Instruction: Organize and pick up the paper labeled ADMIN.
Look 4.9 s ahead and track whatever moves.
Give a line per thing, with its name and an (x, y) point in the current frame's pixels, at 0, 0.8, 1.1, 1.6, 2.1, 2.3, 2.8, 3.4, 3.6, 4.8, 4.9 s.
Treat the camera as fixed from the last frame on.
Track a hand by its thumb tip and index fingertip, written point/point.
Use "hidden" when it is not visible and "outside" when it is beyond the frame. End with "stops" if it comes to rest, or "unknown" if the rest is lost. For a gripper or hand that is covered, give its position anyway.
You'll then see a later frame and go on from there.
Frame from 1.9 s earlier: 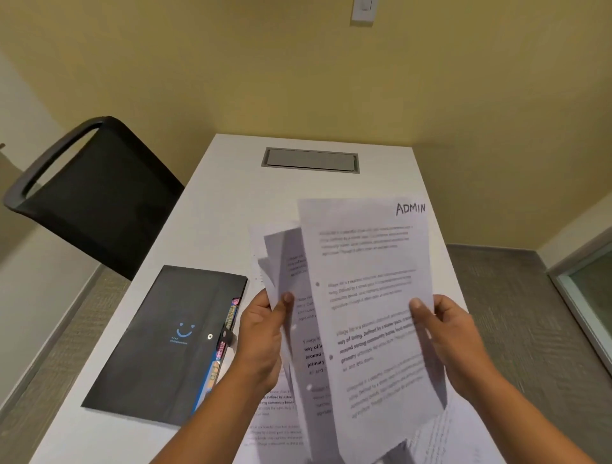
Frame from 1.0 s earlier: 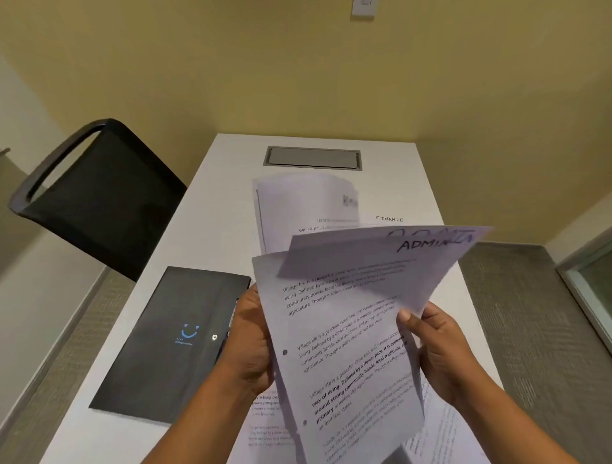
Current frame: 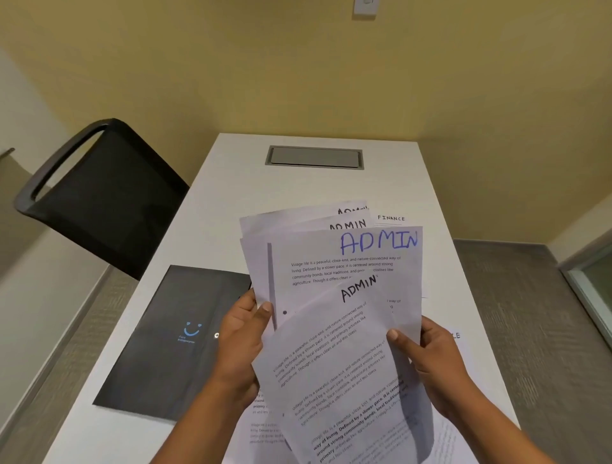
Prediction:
stack of papers labeled ADMIN: (342, 340) (354, 304) (361, 300) (364, 302) (349, 357) (347, 365) (348, 366) (329, 354) (305, 365) (252, 353) (253, 354)
left hand: (273, 300)/(282, 284) (321, 318)/(309, 302) (312, 306)/(308, 293) (322, 311)/(317, 296) (322, 338)/(312, 321) (318, 342)/(315, 327) (320, 343)/(313, 327) (295, 379)/(296, 368) (265, 379)/(270, 372) (218, 376)/(221, 376) (219, 377)/(221, 376)
right hand: (386, 327)/(385, 317) (397, 312)/(396, 298) (395, 324)/(397, 305) (400, 307)/(396, 309) (382, 334)/(384, 322) (379, 344)/(380, 331) (380, 365)/(376, 353) (368, 354)/(360, 351) (348, 360)/(339, 352) (364, 366)/(336, 337) (364, 374)/(333, 343)

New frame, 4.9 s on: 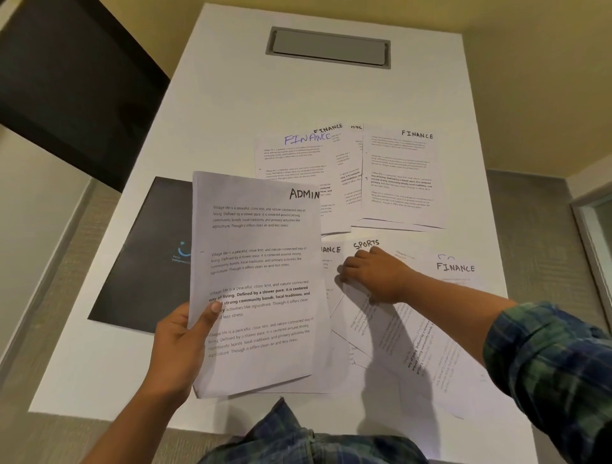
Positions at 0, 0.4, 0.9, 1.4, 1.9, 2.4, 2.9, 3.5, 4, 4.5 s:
stack of papers labeled ADMIN: (256, 282) (254, 284) (237, 284) (224, 258) (265, 230) (264, 194) (286, 257) (346, 332) (384, 300) (357, 315)
single sheet labeled ADMIN: (421, 342) (417, 338) (396, 318) (378, 237) (452, 240) (355, 271) (391, 283) (348, 326) (383, 299) (357, 314)
left hand: (218, 305)/(221, 303) (217, 307)/(220, 305) (199, 309)/(203, 309) (187, 282)/(191, 287) (220, 251)/(225, 257) (269, 280)/(279, 288) (316, 298)/(317, 281) (302, 310)/(309, 285) (316, 322)/(334, 307) (318, 305)/(312, 297)
right hand: (372, 303)/(341, 271) (376, 300)/(350, 279) (348, 248)/(341, 249) (420, 170)/(407, 164) (501, 140)/(489, 144) (408, 100)/(423, 91) (422, 135)/(433, 131) (387, 331)/(377, 307) (413, 326)/(418, 320) (391, 339)/(394, 321)

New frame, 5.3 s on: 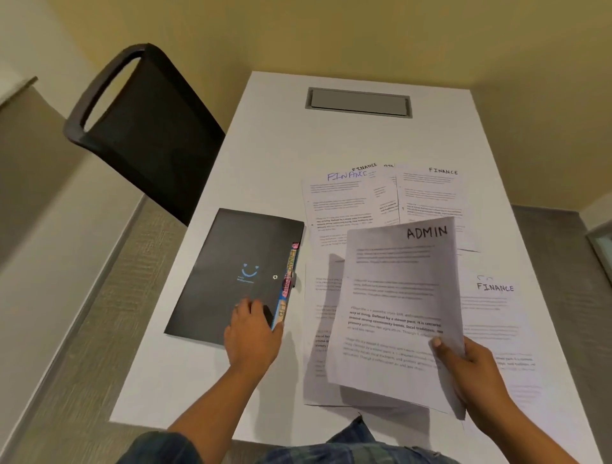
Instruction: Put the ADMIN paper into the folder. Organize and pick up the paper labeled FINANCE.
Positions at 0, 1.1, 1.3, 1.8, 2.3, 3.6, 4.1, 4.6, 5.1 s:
stack of papers labeled ADMIN: (399, 314) (372, 295) (363, 279) (320, 253) (292, 264) (289, 274) hidden hidden hidden
single sheet labeled ADMIN: (399, 314) (372, 295) (363, 279) (320, 253) (292, 264) (289, 274) hidden hidden hidden
black folder with blue smiley: (237, 276) (235, 268) (237, 267) (241, 271) (251, 271) (261, 272) (252, 277) stops
sheet labeled FINANCE in black: (323, 330) (323, 330) (323, 330) (323, 330) (323, 330) (323, 330) (323, 330) (323, 330) (379, 337)
left hand: (284, 319)/(264, 306) (249, 310)/(246, 279) (244, 317)/(251, 278) (263, 317)/(260, 276) (273, 313)/(268, 276) (289, 315)/(274, 278) (293, 332)/(300, 300) (324, 354)/(313, 313) (367, 366)/(341, 338)
right hand: (434, 338)/(431, 346) (403, 319)/(398, 319) (405, 303)/(394, 292) (357, 263)/(345, 261) (301, 266)/(303, 259) (301, 288)/(314, 258) (429, 357)/(440, 325) (474, 398)/(481, 345) (475, 399)/(483, 349)

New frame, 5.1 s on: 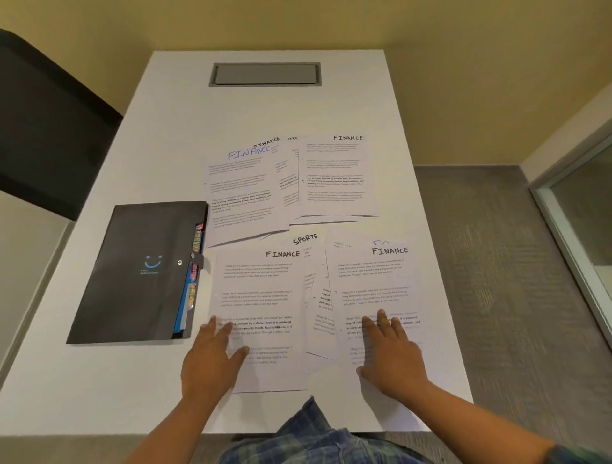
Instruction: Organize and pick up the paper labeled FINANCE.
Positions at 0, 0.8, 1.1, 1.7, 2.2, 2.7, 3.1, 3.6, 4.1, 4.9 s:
sheet labeled FINANCE in black: (260, 314) (271, 319) (268, 319) (264, 302) outside hidden hidden hidden (192, 55) (199, 101)
sheet labeled FINANCE in black: (381, 308) (382, 314) (382, 312) (382, 305) (293, 287) (234, 287) (273, 272) (297, 243) (278, 211) (252, 204)
left hand: (250, 344)/(228, 319) (232, 330)/(224, 334) (228, 325)/(230, 319) (233, 305)/(232, 295) (211, 287)/(216, 275) (192, 290)/(205, 286) (242, 283)/(237, 268) (258, 244)/(262, 241) (247, 227)/(252, 222) (225, 227)/(228, 222)
right hand: (355, 361)/(367, 311) (411, 342)/(437, 326) (404, 339)/(436, 333) (423, 314)/(419, 317) (346, 307)/(342, 306) (286, 294)/(281, 290) (319, 289)/(317, 276) (337, 252)/(332, 252) (353, 191)/(353, 196) (370, 182)/(370, 188)

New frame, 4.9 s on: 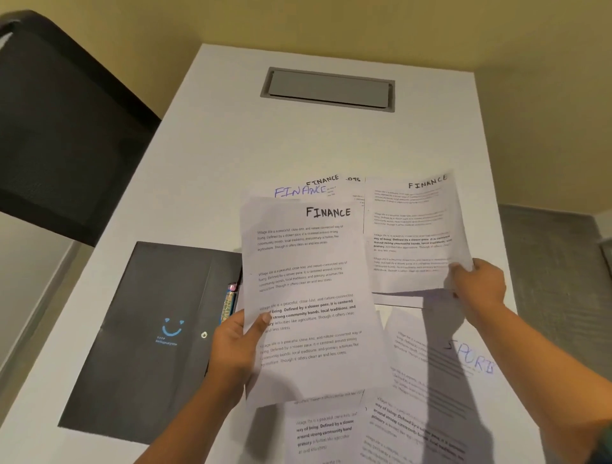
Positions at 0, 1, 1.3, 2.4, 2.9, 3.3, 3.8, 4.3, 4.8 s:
sheet labeled FINANCE in black: (308, 298) (348, 382) (373, 390) hidden hidden hidden hidden hidden hidden
sheet labeled FINANCE in black: (310, 300) (353, 385) (376, 393) hidden hidden hidden hidden hidden hidden
sheet labeled FINANCE in black: (416, 234) (366, 384) (382, 388) (415, 303) (425, 303) (421, 307) (425, 310) (421, 332) (397, 393)
sheet labeled FINANCE in blue: (296, 193) (296, 193) (296, 193) (299, 242) (321, 245) (323, 239) (318, 237) (296, 290) (284, 360)
sheet labeled FINANCE in black: (325, 182) (325, 182) (325, 182) (325, 182) (325, 182) (322, 182) (307, 216) (296, 201) (286, 237)
left hand: (268, 316)/(272, 307) (300, 384)/(307, 379) (316, 392)/(328, 388) (297, 255)/(260, 242) (302, 245)/(292, 247) (317, 245)/(286, 240) (295, 228)/(296, 226) (292, 293)/(291, 282) (307, 373)/(299, 341)
right hand: (457, 267)/(454, 274) (427, 446)/(432, 419) (443, 411)/(423, 399) (453, 323)/(444, 317) (461, 326)/(454, 320) (459, 331)/(452, 326) (463, 334)/(456, 328) (480, 368)/(466, 350) (453, 443)/(449, 416)

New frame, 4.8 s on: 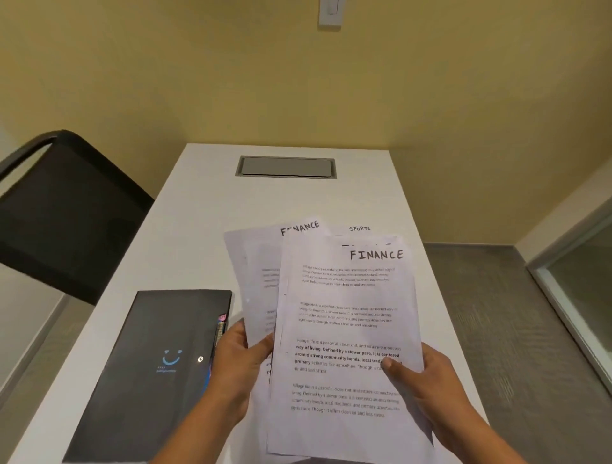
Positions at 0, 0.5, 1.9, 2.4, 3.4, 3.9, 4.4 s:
sheet labeled FINANCE in black: (349, 349) (342, 362) (364, 374) (394, 346) hidden hidden hidden
sheet labeled FINANCE in blue: (268, 311) (268, 296) (366, 238) (403, 232) (362, 237) (365, 323) hidden
sheet labeled FINANCE in black: (263, 263) (266, 256) (255, 263) (292, 278) (329, 337) (335, 362) (348, 366)
left hand: (284, 330)/(277, 314) (276, 332)/(272, 321) (237, 293)/(236, 291) (246, 276)/(246, 265) (290, 339)/(284, 320) (307, 353)/(286, 326) (308, 360)/(307, 342)
right hand: (383, 362)/(379, 349) (376, 375)/(365, 362) (391, 381)/(387, 367) (399, 353)/(400, 343) (367, 354)/(366, 338) (370, 363)/(372, 350) (383, 372)/(386, 339)

